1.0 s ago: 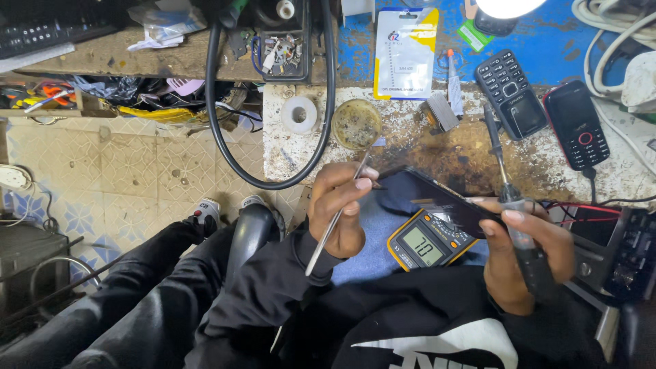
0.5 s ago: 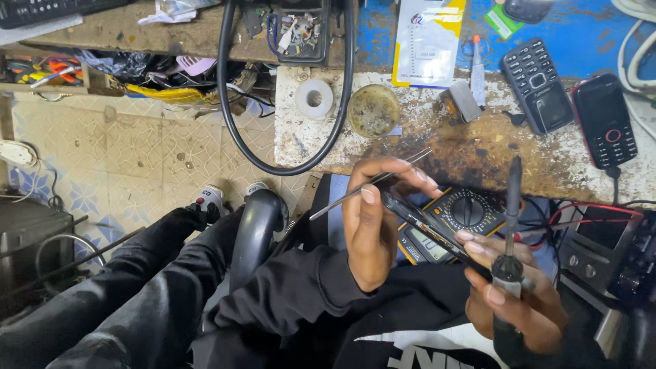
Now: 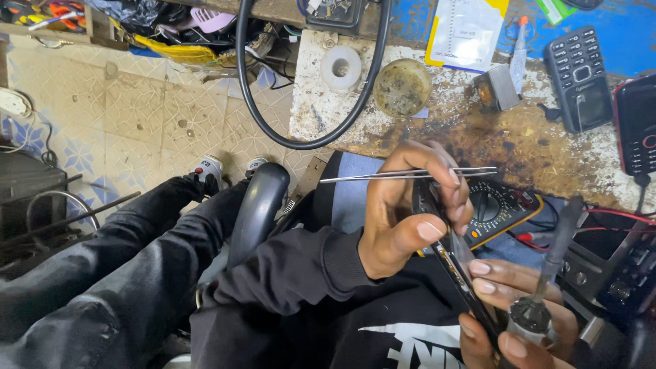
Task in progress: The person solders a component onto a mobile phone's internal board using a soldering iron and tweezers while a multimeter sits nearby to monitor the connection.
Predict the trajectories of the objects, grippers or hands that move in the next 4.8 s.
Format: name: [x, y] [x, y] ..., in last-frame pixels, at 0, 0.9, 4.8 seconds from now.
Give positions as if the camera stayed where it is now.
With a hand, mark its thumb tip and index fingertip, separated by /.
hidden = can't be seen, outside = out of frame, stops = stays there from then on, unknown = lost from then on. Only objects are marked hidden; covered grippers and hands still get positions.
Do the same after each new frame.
black smartphone: [456, 264] [457, 257] [448, 253]
soldering iron: [535, 302] [546, 288] hidden
left hand: [440, 220]/[449, 185] [444, 209]/[445, 177] [422, 184]/[425, 174]

